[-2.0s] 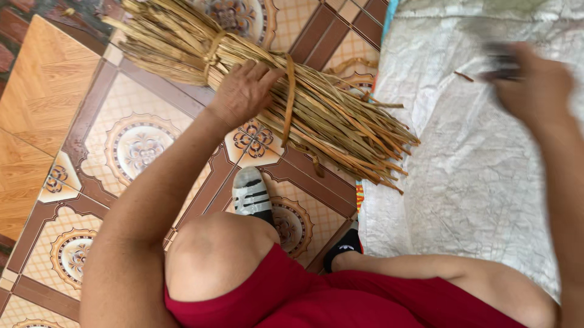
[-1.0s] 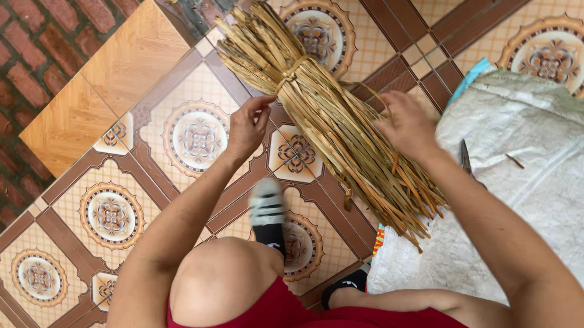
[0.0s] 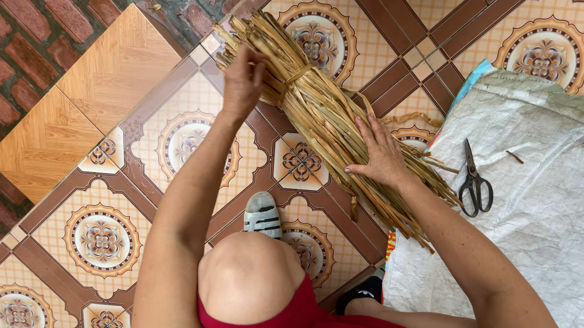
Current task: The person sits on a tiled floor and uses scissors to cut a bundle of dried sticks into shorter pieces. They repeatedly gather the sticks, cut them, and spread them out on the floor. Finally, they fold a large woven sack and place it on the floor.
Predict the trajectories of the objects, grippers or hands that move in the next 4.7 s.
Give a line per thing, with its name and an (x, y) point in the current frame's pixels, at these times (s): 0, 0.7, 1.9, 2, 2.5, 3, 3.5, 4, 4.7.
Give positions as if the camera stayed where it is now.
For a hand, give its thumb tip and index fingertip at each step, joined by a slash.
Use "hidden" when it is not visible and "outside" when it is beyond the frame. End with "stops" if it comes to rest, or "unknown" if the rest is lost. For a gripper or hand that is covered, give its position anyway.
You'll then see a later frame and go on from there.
left hand: (265, 63)/(262, 61) (286, 112)/(251, 94) (281, 92)/(274, 94) (283, 110)/(278, 113) (295, 97)/(287, 95) (287, 92)/(282, 89) (280, 81)/(281, 83) (284, 96)/(283, 97) (283, 101)/(275, 96)

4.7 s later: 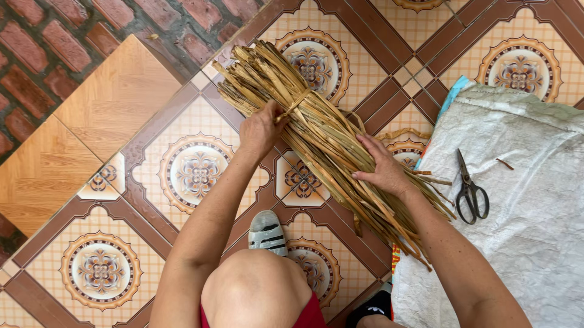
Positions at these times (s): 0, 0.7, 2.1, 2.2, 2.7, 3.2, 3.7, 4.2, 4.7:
bundle of dried stalks: (327, 146) (320, 140) (305, 163) (306, 163) (303, 160) (310, 163) stops
left hand: (283, 121)/(275, 116) (205, 124)/(193, 122) (325, 161)/(327, 122) (317, 166)/(312, 133) (298, 146)/(313, 123) (303, 164)/(308, 146) (312, 167)/(327, 137) (302, 161)/(311, 139) (286, 92)/(295, 87)
right hand: (351, 178)/(359, 135) (359, 168)/(364, 127) (342, 152)/(349, 129) (349, 150)/(359, 124) (345, 146)/(351, 126) (376, 125)/(378, 123) (375, 127)/(377, 122) (339, 138)/(341, 121) (465, 184)/(476, 177)

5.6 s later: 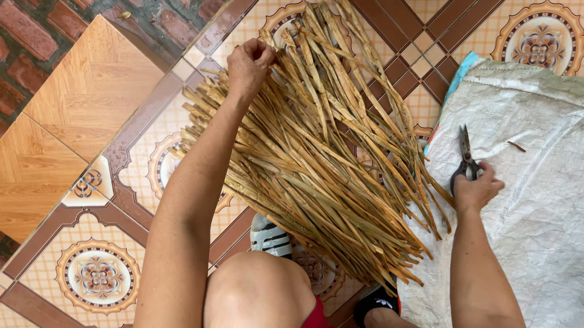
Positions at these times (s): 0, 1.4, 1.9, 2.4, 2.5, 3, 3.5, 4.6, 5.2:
black scissors: (467, 164) (293, 132) (322, 142) (466, 144) (509, 142) (354, 140) (380, 111) (371, 129) (367, 133)
short dark stalk piece: hidden (265, 86) (266, 94) (381, 98) (406, 99) (546, 103) stops
left hand: (270, 48)/(271, 55) (257, 83)/(258, 84) (258, 95)/(260, 96) (320, 133)/(323, 110) (313, 135)/(312, 100) (296, 129)/(288, 106) (312, 131)/(311, 101) (329, 106)/(337, 82) (320, 70)/(311, 70)
right hand: (465, 175)/(482, 162) (294, 128)/(284, 132) (310, 151)/(316, 132) (455, 133)/(472, 129) (481, 141)/(506, 134) (357, 157)/(365, 134) (378, 127)/(387, 108) (361, 140)/(372, 125) (357, 140)/(365, 128)

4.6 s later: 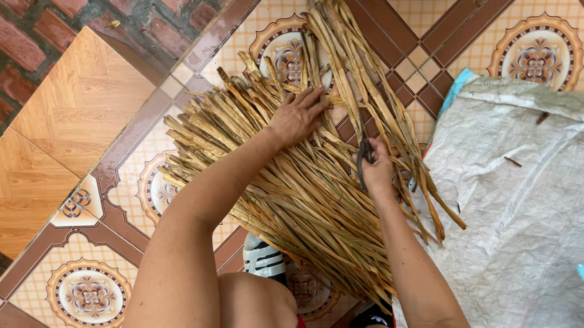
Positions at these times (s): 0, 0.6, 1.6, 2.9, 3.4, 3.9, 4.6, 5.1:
black scissors: (363, 149) (358, 153) (349, 156) (340, 175) (331, 174) (334, 166) (332, 160) (344, 165)
curled dark stalk piece: hidden hidden (519, 86) (511, 140) stops
left hand: (321, 125)/(328, 100) (310, 88)/(301, 88) (462, 160)/(502, 108) (273, 162)/(273, 147) (272, 165)/(275, 146) (264, 179)/(263, 164) (292, 210)/(303, 156) (285, 230)/(302, 191)
right hand: (354, 158)/(365, 141) (350, 158)/(358, 145) (346, 167)/(354, 147) (333, 186)/(336, 167) (326, 182)/(325, 170) (329, 171)/(331, 157) (327, 172)/(331, 156) (338, 172)/(342, 157)

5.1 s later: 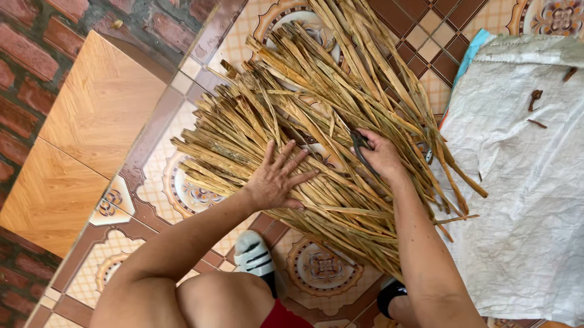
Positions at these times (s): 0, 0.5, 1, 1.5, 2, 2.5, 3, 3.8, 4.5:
bundle of dried stalks: (315, 141) (329, 138) (332, 138) (335, 148) (339, 160) (335, 162) (341, 165) (337, 160) (331, 158)
black scissors: (358, 141) (345, 184) (369, 184) (481, 243) outside outside (457, 325) (456, 306) hidden
large woven sack: (513, 178) (513, 178) (513, 178) (513, 178) (513, 178) (530, 252) (516, 273) (513, 258) outside
left hand: (305, 210)/(318, 171) (302, 203)/(316, 167) (301, 201)/(315, 165) (305, 204)/(320, 165) (349, 248)/(388, 201) (341, 246)/(384, 200) (346, 242)/(391, 200) (339, 239)/(385, 205) (341, 231)/(385, 206)
right hand: (352, 150)/(355, 133) (341, 201)/(355, 178) (369, 200)/(371, 179) (474, 252)/(495, 245) outside outside (442, 322)/(460, 320) (473, 305)/(482, 306) outside

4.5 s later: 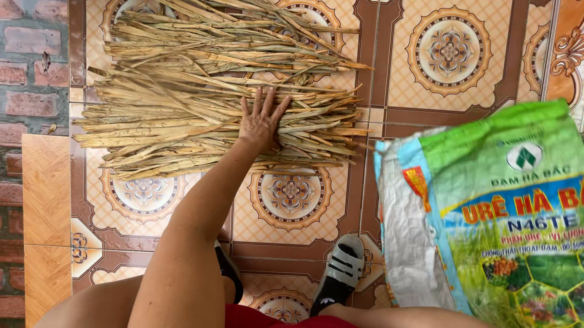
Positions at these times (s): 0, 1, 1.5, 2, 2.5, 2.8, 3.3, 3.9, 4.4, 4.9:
bundle of dried stalks: (224, 91) (221, 99) (211, 106) (201, 126) (212, 99) (204, 105) (213, 109) (209, 142) stops
black scissors: hidden (259, 123) (257, 157) (260, 126) (251, 96) (254, 131) (266, 149) (273, 164) (288, 169) (252, 164)
large woven sack: (488, 223) (405, 210) stops
left hand: (278, 148)/(288, 95) (152, 213)/(156, 188) (189, 157)/(195, 106) (184, 181)/(185, 168) (173, 118)/(180, 81) (183, 149)/(184, 133) (186, 161)/(195, 144) (178, 164)/(179, 146) (190, 181)/(187, 157) (193, 149)/(195, 112)
right hand: (496, 238)/(525, 233) (265, 130)/(256, 117) (264, 163)/(251, 148) (268, 129)/(254, 117) (260, 104)/(248, 82) (251, 134)/(247, 117) (267, 151)/(261, 143) (270, 169)/(268, 160) (285, 175)/(284, 165) (252, 167)/(245, 156)

